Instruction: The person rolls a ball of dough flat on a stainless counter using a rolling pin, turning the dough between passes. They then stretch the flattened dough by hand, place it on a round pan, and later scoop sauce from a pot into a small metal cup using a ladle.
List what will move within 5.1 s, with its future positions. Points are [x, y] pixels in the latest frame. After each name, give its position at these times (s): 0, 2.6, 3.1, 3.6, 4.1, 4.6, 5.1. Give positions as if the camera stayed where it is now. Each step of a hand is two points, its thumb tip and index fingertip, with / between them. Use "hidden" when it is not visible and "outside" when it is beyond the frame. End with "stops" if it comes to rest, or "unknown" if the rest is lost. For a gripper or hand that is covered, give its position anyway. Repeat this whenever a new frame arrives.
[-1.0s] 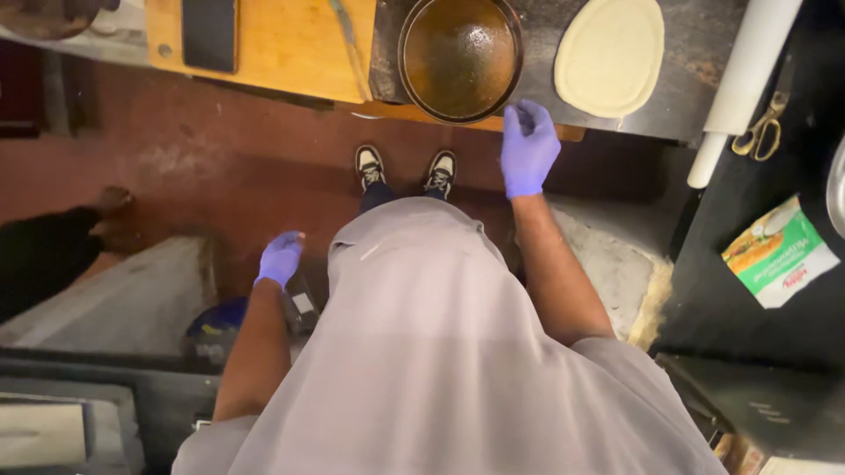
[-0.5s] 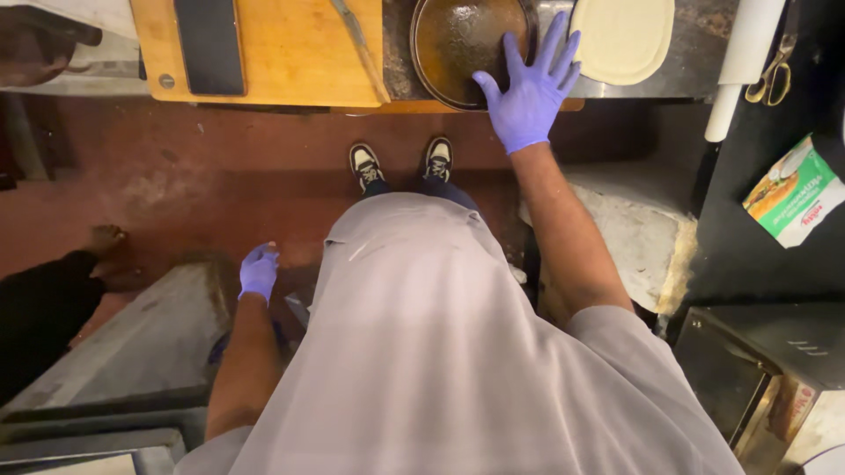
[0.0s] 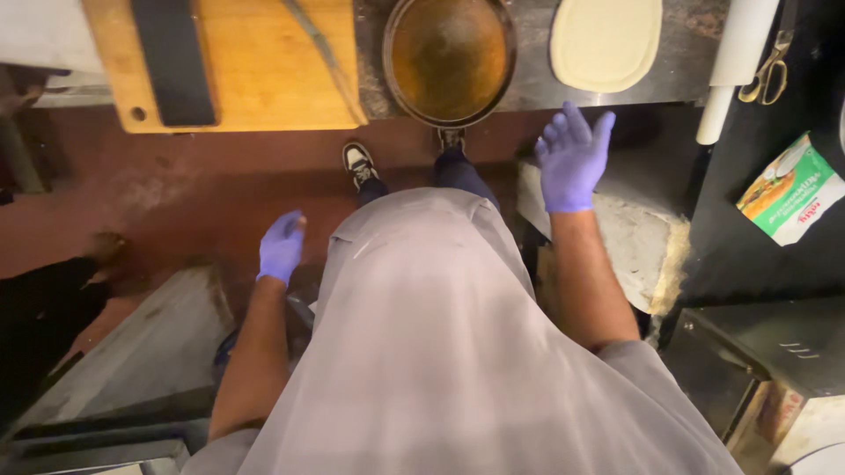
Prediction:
left hand: [304, 215]/[299, 207] [555, 154]/[562, 112] outside outside outside outside outside

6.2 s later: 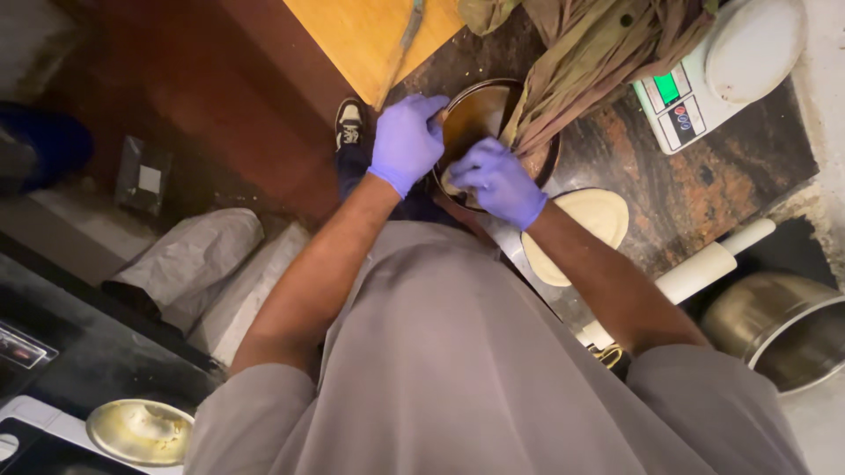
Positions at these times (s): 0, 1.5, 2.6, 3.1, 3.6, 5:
round dark metal pan: [496, 140] [503, 138] [474, 129] [482, 125] [479, 102] [488, 141]
brown-green cloth: [594, 63] [593, 110] [604, 72] [604, 78] [594, 85] [558, 10]
left hand: [438, 115]/[446, 101] [445, 118]/[449, 96] [420, 156]/[408, 137] [422, 150]/[412, 128] [419, 142]/[409, 119] [428, 139]/[427, 110]
right hand: [471, 186]/[456, 188] [531, 182]/[530, 182] [486, 104]/[484, 81] [518, 160]/[509, 164] [443, 132]/[424, 120] [581, 17]/outside

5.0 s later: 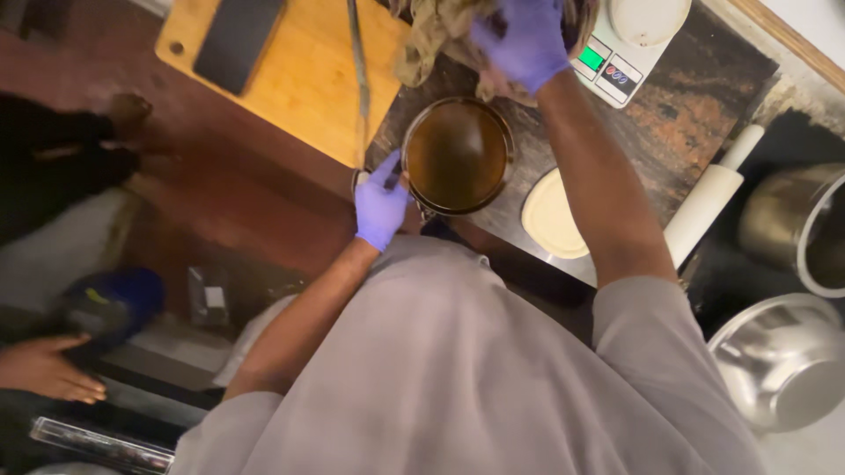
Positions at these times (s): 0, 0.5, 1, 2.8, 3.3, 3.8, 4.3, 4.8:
brown-green cloth: [469, 37] hidden hidden [744, 111] [744, 111] [744, 111] [744, 111] hidden
steel cup with handle: hidden hidden hidden hidden [431, 125] [403, 92] [435, 85] [434, 136]
red-tipped basting brush: hidden hidden hidden hidden [465, 190] [394, 136] [474, 141] [458, 169]
left hand: [409, 173]/[401, 151] [382, 206]/[382, 184] [390, 188]/[386, 170] [303, 181]/[313, 164] [314, 236]/[330, 204] [388, 146]/[395, 150] [413, 152]/[395, 161] [398, 171]/[398, 175]

